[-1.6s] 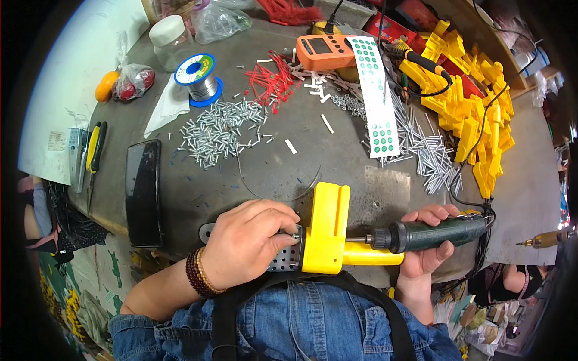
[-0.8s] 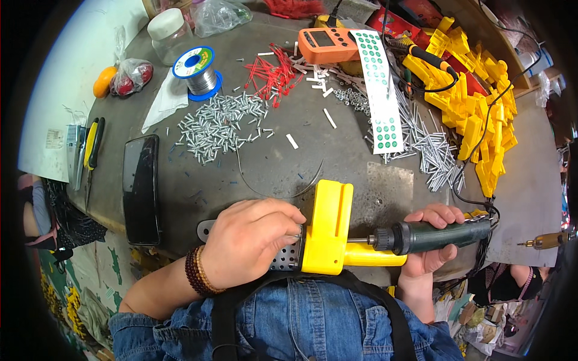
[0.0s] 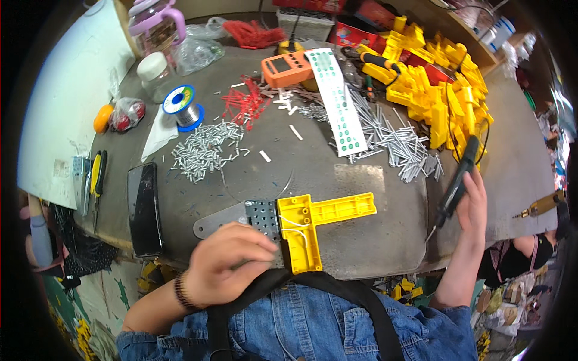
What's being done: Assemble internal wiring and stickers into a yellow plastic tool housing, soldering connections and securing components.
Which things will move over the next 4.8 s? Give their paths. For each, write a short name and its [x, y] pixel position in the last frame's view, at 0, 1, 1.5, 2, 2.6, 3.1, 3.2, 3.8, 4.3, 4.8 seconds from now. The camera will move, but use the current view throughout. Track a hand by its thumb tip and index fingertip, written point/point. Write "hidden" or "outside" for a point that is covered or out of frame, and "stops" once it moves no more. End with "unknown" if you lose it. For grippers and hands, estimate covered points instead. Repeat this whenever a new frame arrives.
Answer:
yellow tool housing with metal plate: [296, 224] [296, 224] [296, 224] [296, 224] [296, 224] [296, 224] [296, 224] [296, 224] [298, 221] [279, 217]
dark green electric screwdriver: [457, 185] [441, 175] stops
sheet of green stickers: [338, 102] [328, 194] [306, 223] [306, 232] [312, 234] [310, 234] [312, 232] [313, 233] [157, 97] [157, 97]
left hand: [260, 271]/[264, 266] [261, 212]/[248, 149] [272, 240]/[263, 183] [273, 267]/[277, 218] [279, 274]/[283, 232] [277, 266]/[277, 220] [277, 263]/[276, 214] [280, 256]/[278, 205] [270, 248]/[273, 198] [259, 241]/[262, 202]
right hand: [466, 174]/[467, 163] [373, 195]/[360, 172] [305, 238]/[297, 232] [304, 259]/[300, 257] [309, 269]/[305, 269] [305, 265]/[307, 260] [305, 265]/[307, 260] [307, 260]/[306, 253] [318, 281]/[315, 276] [348, 257]/[350, 248]

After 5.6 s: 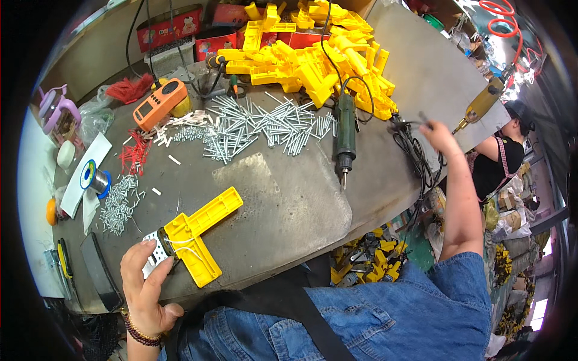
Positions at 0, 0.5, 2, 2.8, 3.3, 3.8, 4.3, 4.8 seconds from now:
yellow tool housing with metal plate: [187, 241] [175, 231] stops
black power cord: [415, 149] [330, 154] [303, 176] [300, 179] [298, 180] [283, 181] stops
small white insulating sleeves: hidden hidden hidden hidden hidden [199, 244] [217, 250] [205, 244]
left hand: [186, 307]/[164, 261] [314, 262]/[307, 208] [194, 119]/[195, 117] [172, 158]/[167, 154] [161, 165]/[157, 159] [192, 241]/[200, 238] [224, 257]/[222, 244] [213, 249]/[218, 238]
right hand: [421, 127]/[424, 127] [377, 30]/[339, 22] [234, 268]/[233, 261] [232, 261]/[229, 257] [232, 254]/[228, 255] [236, 248]/[225, 241] [234, 246]/[237, 246] [234, 241]/[234, 237]

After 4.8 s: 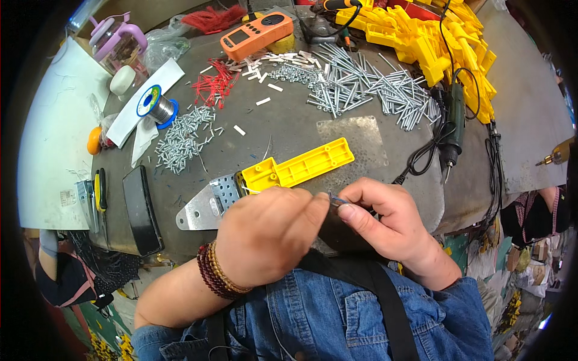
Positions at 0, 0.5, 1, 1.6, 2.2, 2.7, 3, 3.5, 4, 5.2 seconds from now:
black power cord: [417, 162] [416, 159] [418, 160] [409, 159] [398, 159] [398, 160] [395, 159] [393, 160] [404, 157] [407, 149]
small white insulating sleeves: [303, 209] [292, 200] [289, 208] [295, 217] [311, 218] [325, 220] [312, 218] [318, 211] hidden hidden
left hand: [307, 215]/[321, 205] [294, 206]/[300, 191] [299, 214]/[303, 205] [297, 221]/[303, 211] [308, 245]/[311, 236] [305, 236]/[307, 218] [300, 229]/[299, 214] [264, 210]/[257, 189] [228, 215]/[218, 215] [297, 192]/[291, 188]
right hand: [341, 213]/[339, 207] [342, 218]/[344, 210] [339, 222]/[349, 219] [330, 229]/[328, 220] [323, 249]/[310, 203] [333, 230]/[330, 218] [315, 230]/[316, 221] [319, 218]/[317, 221] [316, 237]/[321, 231] [325, 187]/[319, 174]

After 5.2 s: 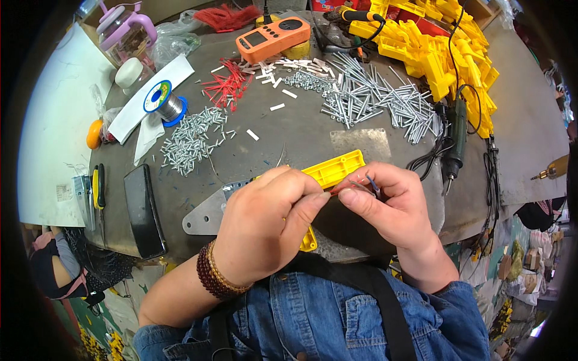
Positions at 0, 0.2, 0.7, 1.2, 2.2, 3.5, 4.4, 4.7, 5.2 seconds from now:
black power cord: [421, 164] [419, 167] [416, 170] [414, 169] [405, 170] [400, 162] [398, 158] stops
red LED with lead wires: [332, 191] [321, 204] [302, 171] [285, 168] hidden hidden [271, 191] [276, 180] [288, 192]
left hand: [316, 200]/[311, 196] [305, 195]/[298, 190] [286, 227]/[291, 215] [290, 230]/[284, 224] [287, 215]/[286, 211] [296, 232]/[296, 223] [289, 225]/[293, 226] [290, 226]/[294, 227] [269, 210]/[283, 186]
right hand: [343, 196]/[337, 183] [343, 213]/[346, 212] [339, 196]/[334, 191] [324, 215]/[321, 206] [315, 212]/[312, 205] [328, 224]/[323, 219] [323, 232]/[319, 226] [320, 234]/[322, 227] [303, 218]/[311, 213]

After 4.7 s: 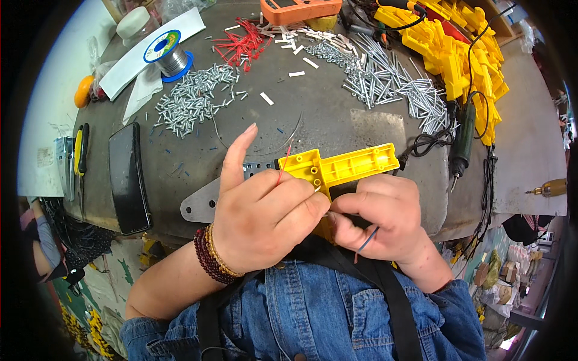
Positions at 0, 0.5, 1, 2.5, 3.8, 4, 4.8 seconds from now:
yellow tool housing with metal plate: [305, 171] [305, 171] [305, 171] [305, 171] [305, 171] [305, 171] [271, 181]
black power cord: [421, 146] [422, 145] [436, 139] [426, 153] [425, 146] [425, 146] [400, 163]
small white insulating sleeves: hidden hidden [380, 197] hidden [375, 212] [375, 212] [355, 169]
red LED with lead wires: [288, 153] [298, 168] hidden hidden [297, 200] [297, 200] [262, 188]
black smartphone: [130, 179] [130, 179] [130, 179] [130, 179] [130, 179] [131, 174] [104, 176]
left hand: [306, 205]/[310, 207] [284, 185]/[306, 158] [307, 181]/[310, 178] [314, 201]/[318, 194] [224, 201]/[174, 134] [148, 206]/[102, 173] [235, 221]/[226, 155]
right hand: [337, 217]/[342, 209] [319, 198]/[327, 193] [377, 203]/[385, 190] [340, 201]/[341, 195] [386, 205]/[390, 178] [425, 191]/[429, 175] [410, 165]/[415, 154]

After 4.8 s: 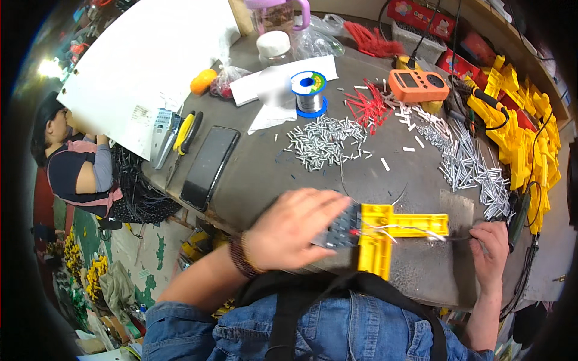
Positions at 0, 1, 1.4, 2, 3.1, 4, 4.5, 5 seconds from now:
black power cord: [465, 238] [448, 240] stops
small white insulating sleeves: [435, 236] [417, 241] stops
red LED with lead wires: [359, 233] hidden hidden hidden hidden hidden [345, 227] [345, 227]
black and yellow soldering iron: [483, 97] [513, 134] [459, 178] [456, 181] [463, 184] [458, 194] [468, 191] [503, 99]
curved piece of solder wire: [348, 192] [376, 226] [381, 228] [379, 225] [382, 230] [389, 232] [312, 178] [336, 187]
left hand: [331, 253]/[347, 200] [360, 217]/[365, 214] [361, 225]/[368, 219] [362, 222]/[368, 217] [355, 233]/[366, 229] [360, 236]/[369, 233] [325, 178]/[328, 175] [318, 209]/[321, 192]
right hand: [470, 242]/[476, 234] [537, 137]/[527, 124] [485, 157]/[471, 157] [486, 158]/[471, 158] [495, 161]/[477, 158] [494, 167]/[473, 158] [503, 167]/[485, 161] [498, 100]/[501, 95]

